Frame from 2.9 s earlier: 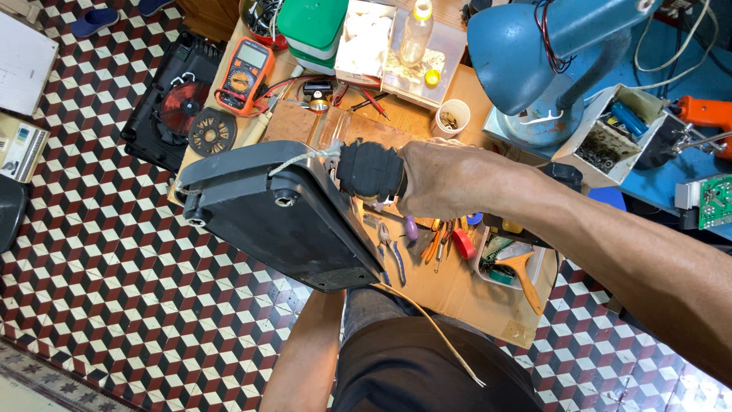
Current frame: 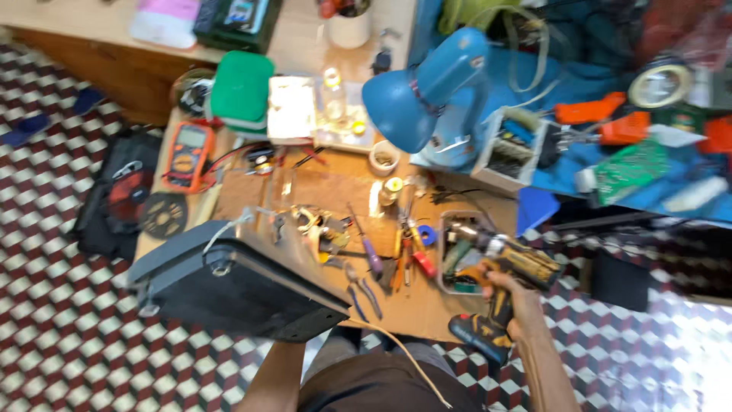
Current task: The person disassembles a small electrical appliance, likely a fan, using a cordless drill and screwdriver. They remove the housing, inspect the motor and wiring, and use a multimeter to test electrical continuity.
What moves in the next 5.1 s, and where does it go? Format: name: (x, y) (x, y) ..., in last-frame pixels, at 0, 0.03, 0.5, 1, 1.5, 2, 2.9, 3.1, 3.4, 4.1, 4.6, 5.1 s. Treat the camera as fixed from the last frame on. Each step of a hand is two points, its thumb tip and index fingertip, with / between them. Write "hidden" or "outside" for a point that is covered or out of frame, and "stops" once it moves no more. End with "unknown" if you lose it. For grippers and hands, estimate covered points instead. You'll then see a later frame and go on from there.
gray fan body with exposed motor: hidden hidden hidden (254, 277) (258, 272) (268, 269) (284, 271) (285, 266) (298, 250) (282, 252) stops
yellow and black cordless drill: (509, 280) (510, 283) (499, 251) stops
right hand: (493, 276)/(491, 267) (495, 275)/(494, 266) (490, 257)/(490, 260) (351, 252)/(353, 202) (336, 232)/(346, 207) (340, 247)/(345, 206) (344, 264)/(349, 235) (344, 265)/(347, 240) (349, 248)/(349, 233) (421, 312)/(410, 299) (294, 328)/(307, 309) (295, 295)/(307, 285)

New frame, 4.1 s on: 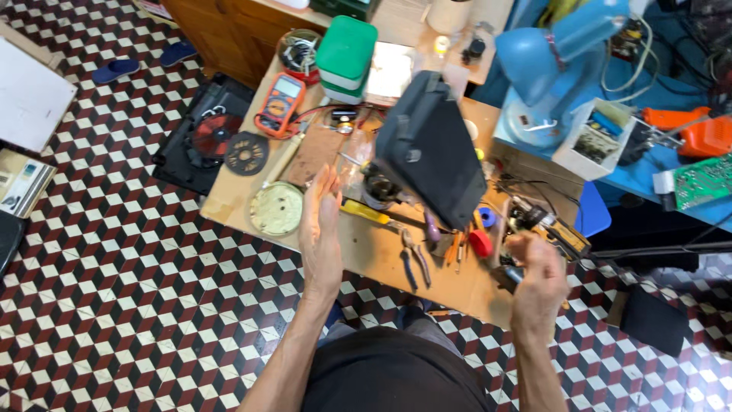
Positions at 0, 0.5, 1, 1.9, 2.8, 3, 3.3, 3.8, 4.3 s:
gray fan body with exposed motor: (426, 154) (426, 154) (426, 154) (426, 153) (429, 147) (422, 146) (419, 149) (450, 187) (412, 170)
left hand: (330, 199)/(325, 174) (318, 224)/(332, 226) (336, 163)/(339, 164) (352, 164)/(354, 160) (354, 160)/(354, 157) (351, 159)/(351, 157) (338, 163)/(338, 163) (320, 142)/(342, 174) (300, 185)/(346, 171)
right hand: (527, 242)/(508, 237) (386, 252)/(391, 243) (382, 230)/(384, 227) (370, 214)/(376, 216) (414, 160)/(437, 175) (412, 160)/(436, 175) (405, 164)/(432, 171) (422, 187)/(441, 172) (408, 201)/(420, 174)

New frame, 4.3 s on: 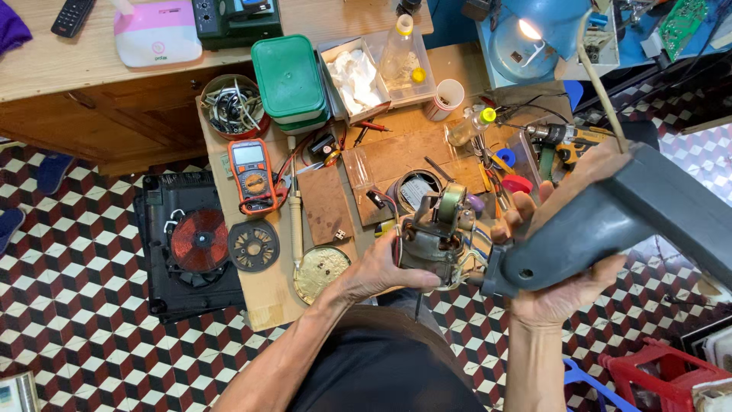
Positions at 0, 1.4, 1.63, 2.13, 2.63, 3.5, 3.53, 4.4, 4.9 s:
gray fan body with exposed motor: (595, 223) (381, 122) (338, 113) (325, 68) (305, 60) (298, 183) (321, 177) outside hidden
blue-handled pliers: (467, 232) (467, 232) (467, 232) (467, 232) (467, 232) (467, 232) (467, 232) (468, 242) (462, 215)
left hand: (433, 286)/(431, 226) (348, 257)/(305, 189) (362, 263)/(350, 211) (315, 265)/(321, 252) (372, 292)/(355, 267) (303, 264)/(300, 228) (307, 259)/(304, 226) (329, 306)/(320, 271) (315, 328)/(303, 276)
right hand: (622, 261)/(545, 198) (375, 153)/(368, 112) (345, 144)/(336, 109) (331, 78)/(340, 58) (299, 66)/(326, 52) (485, 209)/(493, 215) (480, 224)/(493, 226) (471, 227)/(452, 235) (460, 202)/(438, 206)

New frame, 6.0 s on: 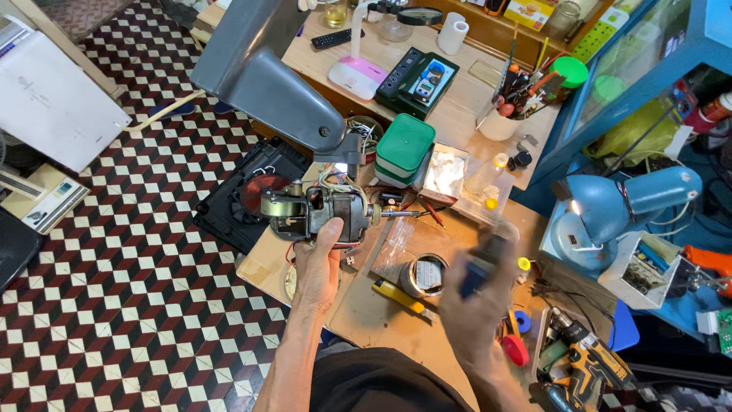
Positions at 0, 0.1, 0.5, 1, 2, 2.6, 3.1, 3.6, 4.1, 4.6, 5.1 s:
gray fan body with exposed motor: (280, 109) (279, 98) (294, 120) (316, 142) (340, 143) (340, 145) (337, 144) (349, 144) (366, 140) (397, 144) (511, 206)
blue-handled pliers: (483, 263) (450, 241) (477, 295) (463, 301) (438, 311) stops
left hand: (337, 224)/(337, 208) (336, 221)/(333, 203) (317, 220)/(320, 205) (312, 235)/(333, 223) (330, 241)/(346, 231) (329, 237)/(349, 225) (327, 243)/(347, 229) (337, 242)/(353, 233) (355, 237)/(365, 231) (383, 258)/(383, 245) (392, 283)/(400, 219)
right hand: (450, 249)/(503, 215) (436, 256)/(480, 217) (464, 304)/(487, 298) (443, 278)/(451, 249) (427, 275)/(424, 261) (429, 271)/(426, 255) (429, 260)/(428, 273) (436, 272)/(440, 290) (454, 259)/(448, 289) (503, 310)/(482, 306) (486, 260)/(518, 234)

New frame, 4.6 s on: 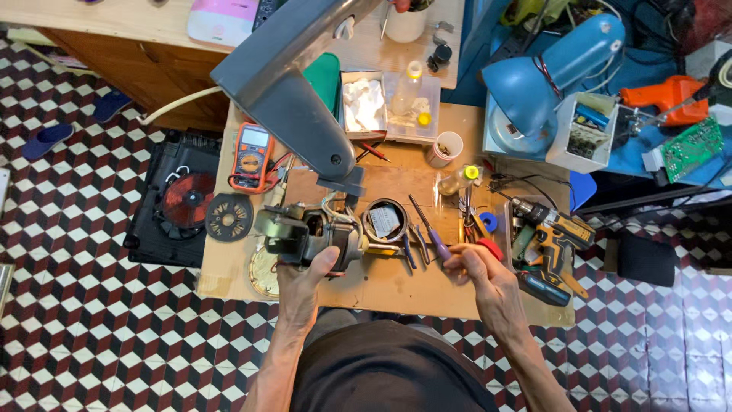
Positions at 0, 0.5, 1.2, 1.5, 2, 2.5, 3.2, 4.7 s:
gray fan body with exposed motor: (297, 120) (443, 148) (477, 218) (470, 228) (467, 225) (475, 217) (476, 225) (445, 237)
left hand: (335, 252)/(332, 234) (353, 275)/(335, 206) (375, 236)/(400, 198) (379, 229)/(401, 196) (387, 239)/(407, 193) (402, 238)/(404, 183) (403, 249)/(380, 191) (384, 226)/(363, 208)
right hand: (471, 250)/(451, 248) (434, 228)/(460, 172) (445, 221)/(453, 219) (438, 230)/(431, 226) (430, 257)/(452, 246) (521, 287)/(519, 284) (428, 266)/(423, 258) (412, 80)/(416, 75)

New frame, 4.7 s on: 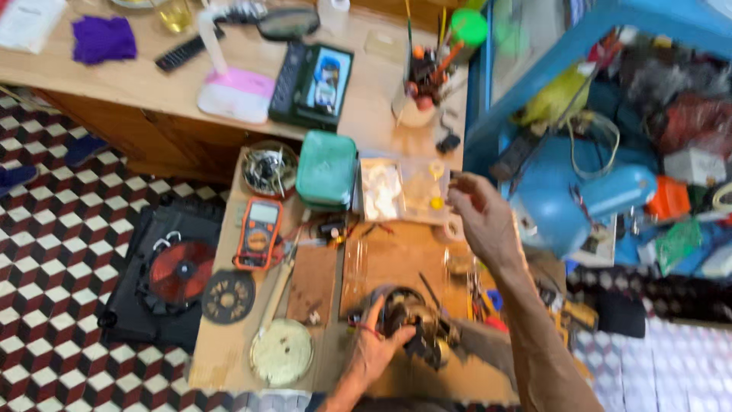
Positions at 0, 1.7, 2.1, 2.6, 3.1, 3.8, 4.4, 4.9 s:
gray fan body with exposed motor: (469, 341) (472, 341) (490, 352) (487, 353) (487, 353) (487, 350) (492, 349) (503, 346)
orange-handled screwdriver: hidden (529, 154) (494, 368) (480, 366) (479, 365) (474, 360) (472, 353) (479, 361)
left hand: (406, 327)/(378, 296) (409, 336)/(377, 302) (411, 341)/(379, 315) (406, 338)/(380, 320) (408, 338)/(382, 319) (407, 338)/(382, 320) (412, 334)/(393, 330) (447, 303)/(440, 300)
right hand: (452, 199)/(452, 187) (561, 174)/(558, 176) (500, 390)/(504, 363) (481, 381)/(490, 364) (479, 378)/(487, 359) (475, 376)/(481, 356) (477, 381)/(476, 350) (480, 372)/(487, 355)

